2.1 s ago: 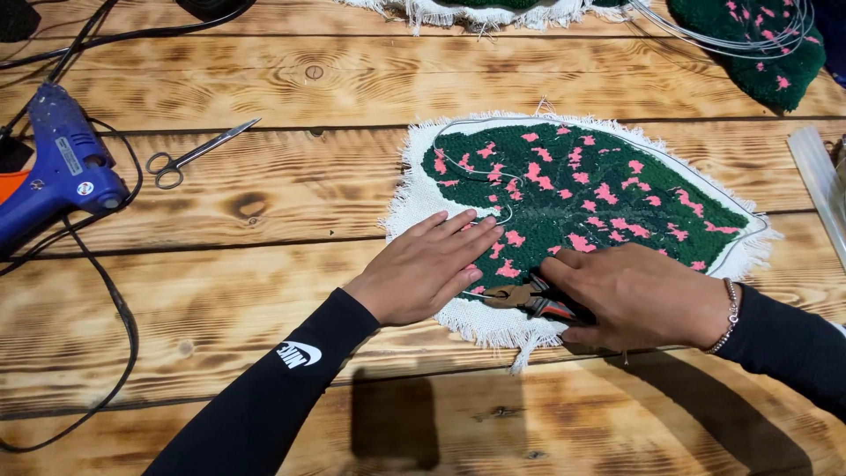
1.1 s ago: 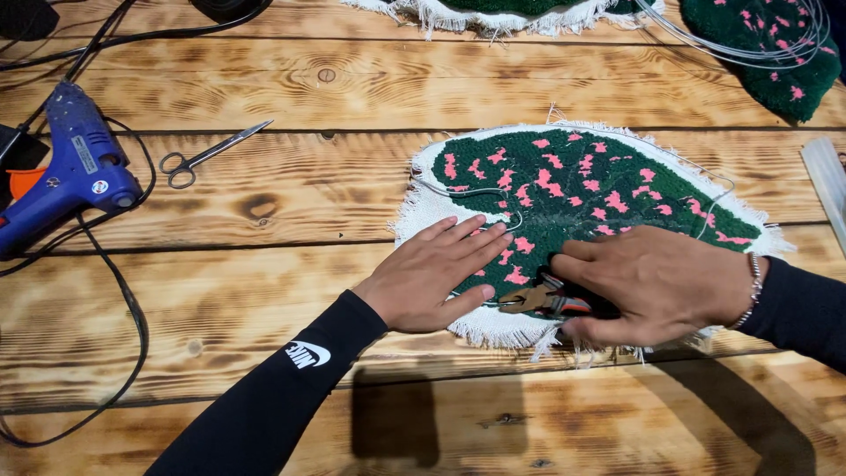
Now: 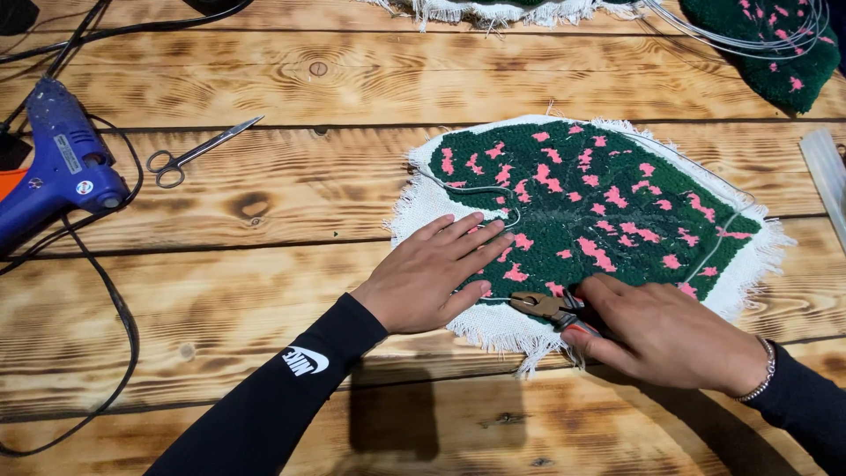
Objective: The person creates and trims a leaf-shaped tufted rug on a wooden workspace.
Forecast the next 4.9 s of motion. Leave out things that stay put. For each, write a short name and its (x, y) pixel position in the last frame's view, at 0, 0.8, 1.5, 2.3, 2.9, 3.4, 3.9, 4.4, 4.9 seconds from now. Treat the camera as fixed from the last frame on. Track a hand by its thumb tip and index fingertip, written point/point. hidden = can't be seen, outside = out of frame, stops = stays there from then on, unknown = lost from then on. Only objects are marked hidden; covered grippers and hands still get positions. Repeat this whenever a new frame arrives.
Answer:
red-handled pliers: (562, 312) (583, 322) (574, 339) (587, 99) (544, 76) (584, 96) (663, 136) (608, 241) (602, 301)
leaf-shaped wire frame: (575, 218) (594, 227) (612, 231) (590, 229) (577, 217) (592, 227) (595, 222) (594, 205) (597, 208)
green and pink tufted leaf rug with white fringe: (579, 227) (586, 234) (584, 232) (580, 232) (567, 224) (575, 228) (577, 222) (572, 210) (570, 212)
left hand: (486, 290)/(510, 235) (492, 286)/(498, 222) (493, 292)/(497, 224) (493, 290)/(499, 226) (492, 287)/(499, 224) (492, 288)/(497, 223) (509, 299)/(494, 219) (521, 300)/(492, 211) (512, 295)/(492, 216)
right hand: (564, 339)/(586, 308) (584, 351)/(614, 316) (577, 363)/(612, 343) (583, 119)/(595, 108) (533, 109)/(537, 104) (575, 140)/(574, 122) (657, 176)/(657, 158) (624, 259)/(631, 233) (640, 309)/(615, 291)

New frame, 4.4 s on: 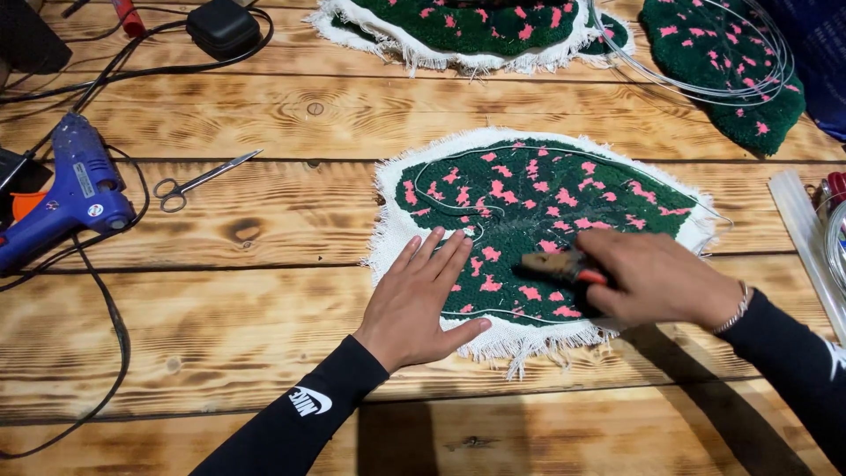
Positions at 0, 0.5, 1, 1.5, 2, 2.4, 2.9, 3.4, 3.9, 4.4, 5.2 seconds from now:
red-handled pliers: (574, 270) (567, 327) (562, 322) (558, 331) (559, 330) (559, 328) (557, 329) (557, 329) (558, 329) (563, 278) (536, 240)
left hand: (488, 323)/(463, 238) (480, 318)/(463, 242) (479, 315)/(465, 243) (480, 316)/(462, 243) (474, 334)/(463, 243) (427, 244)/(445, 233) (428, 238)/(437, 227) (486, 296)/(488, 235) (478, 298)/(482, 234) (489, 302)/(479, 241) (495, 294)/(460, 247)
right hand: (588, 287)/(595, 263) (602, 335)/(581, 318) (573, 354)/(586, 319) (566, 361)/(582, 330) (569, 359)/(587, 331) (568, 356)/(586, 329) (568, 358)/(582, 329) (566, 359)/(582, 330) (567, 361)/(582, 327) (585, 285)/(581, 274) (552, 259)/(535, 242)

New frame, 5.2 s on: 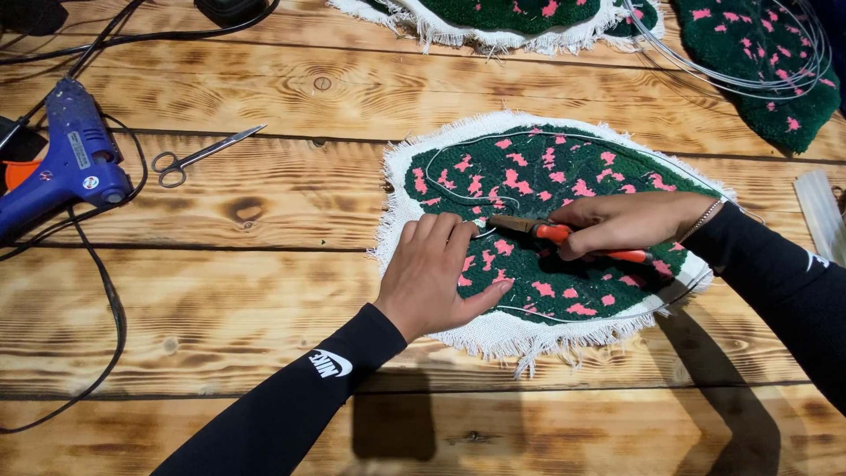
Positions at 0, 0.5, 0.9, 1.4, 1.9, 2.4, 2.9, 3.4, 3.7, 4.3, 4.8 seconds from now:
red-handled pliers: (550, 231) (552, 226) (548, 220) (554, 221) (553, 223) (560, 222) (608, 261) (561, 244) (532, 250) (529, 251) (616, 245)
left hand: (505, 286)/(470, 236) (508, 280)/(456, 247) (517, 297)/(463, 239) (516, 297)/(463, 245) (505, 281)/(489, 219) (508, 281)/(478, 231) (498, 279)/(479, 232) (462, 269)/(477, 238) (424, 231)/(455, 213) (490, 305)/(476, 244) (483, 298)/(477, 239)
right hand: (565, 252)/(549, 233) (549, 243)/(546, 229) (546, 228)/(554, 250) (551, 247)/(561, 246) (576, 245)/(569, 243) (585, 245)/(587, 243) (628, 291)/(623, 274) (569, 273)/(569, 243) (550, 274)/(547, 239) (548, 274)/(542, 232) (631, 275)/(613, 239)

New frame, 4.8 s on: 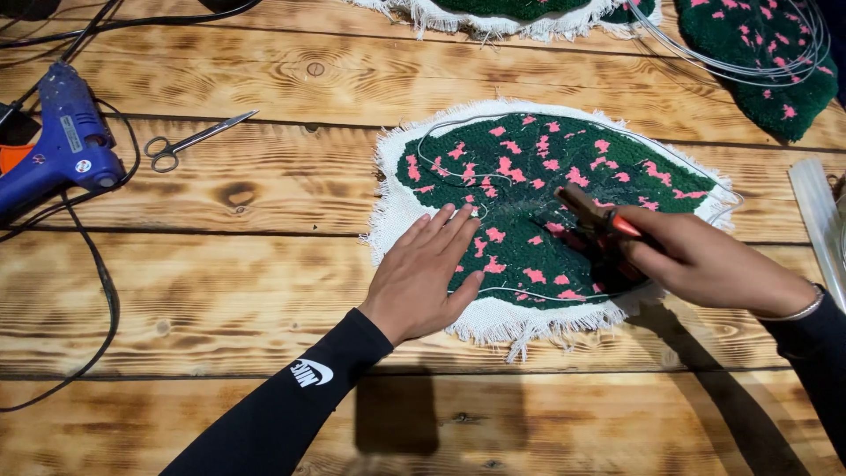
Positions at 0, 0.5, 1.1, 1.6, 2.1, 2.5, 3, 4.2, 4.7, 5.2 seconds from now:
red-handled pliers: (608, 225) (679, 288) (685, 323) (692, 364) (692, 364) (634, 373) (603, 316) (555, 311) (550, 326) (552, 321)
leaf-shaped wire frame: (558, 209) (564, 215) (566, 216) (567, 216) (568, 215) (570, 215) (570, 217) (566, 213) (594, 236) (588, 233)
left hand: (477, 275)/(472, 219) (482, 288)/(476, 219) (482, 288)/(474, 218) (480, 311)/(472, 216) (485, 289)/(473, 215) (490, 285)/(477, 217) (488, 284)/(476, 217) (484, 281)/(474, 215) (484, 281)/(472, 215) (488, 304)/(471, 215)
right hand: (623, 254)/(606, 220) (692, 307)/(669, 300) (579, 330)/(570, 301) (535, 317)/(527, 299) (609, 350)/(612, 340) (645, 401)/(642, 364) (635, 333)/(606, 305) (553, 329)/(583, 299) (547, 342)/(580, 321) (558, 343)/(580, 315)

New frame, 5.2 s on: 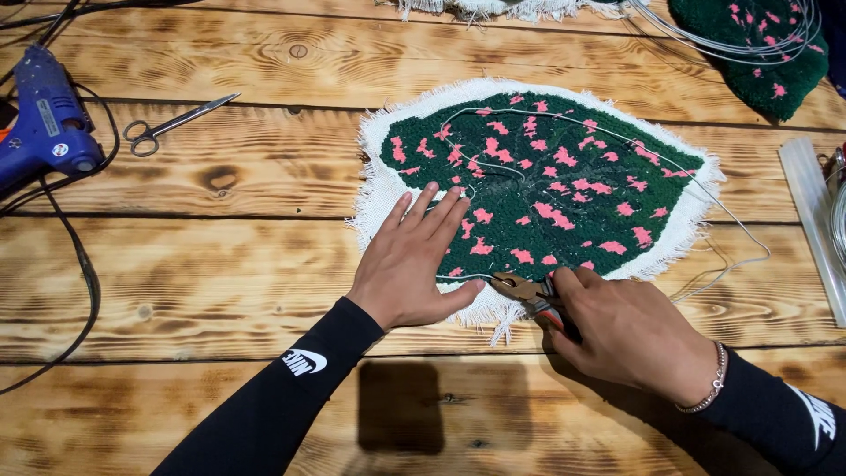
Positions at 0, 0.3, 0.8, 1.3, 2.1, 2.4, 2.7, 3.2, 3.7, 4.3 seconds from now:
red-handled pliers: (539, 299) (540, 297) (542, 291) (541, 293) (543, 275) (545, 276) (547, 267) (566, 276) (568, 274) (559, 281)
leaf-shaped wire frame: (576, 212) (572, 206) (573, 202) (571, 203) (541, 188) stops
left hand: (478, 285)/(460, 197) (477, 280)/(462, 195) (471, 272)/(462, 196) (478, 270)/(461, 196) (478, 270)/(461, 196) (478, 268)/(462, 196) (478, 267)/(463, 194) (477, 269)/(466, 193) (477, 273)/(465, 194) (471, 270)/(456, 200)
right hand: (547, 323)/(569, 294) (562, 327)/(565, 290) (564, 327)/(567, 285) (559, 325)/(556, 276) (559, 299)/(565, 267) (560, 303)/(568, 268) (550, 294)/(576, 272) (592, 297)/(590, 273) (593, 292)/(576, 260) (563, 322)/(583, 277)

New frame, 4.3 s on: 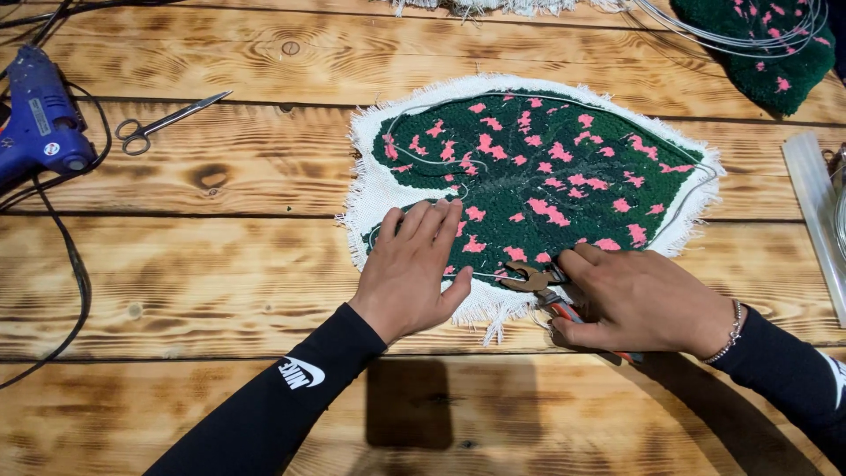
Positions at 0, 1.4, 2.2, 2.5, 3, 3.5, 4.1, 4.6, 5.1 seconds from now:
red-handled pliers: (553, 286) (545, 306) (546, 297) (550, 291) (563, 289) (569, 288) (638, 275) (705, 251) (694, 266)
leaf-shaped wire frame: (535, 189) (570, 205) (555, 197) (544, 194) (547, 195) (537, 192) (540, 193) (538, 197) (554, 183)
left hand: (466, 273)/(451, 203) (475, 281)/(453, 196) (471, 282)/(455, 198) (472, 283)/(456, 199) (473, 280)/(456, 198) (471, 280)/(455, 198) (489, 273)/(458, 197) stops
right hand: (558, 326)/(580, 281) (553, 336)/(576, 303) (567, 327)/(574, 287) (566, 319)/(572, 284) (586, 318)/(580, 274) (595, 309)/(583, 263) (664, 301)/(652, 244) (666, 272)/(656, 257) (643, 280)/(624, 264)

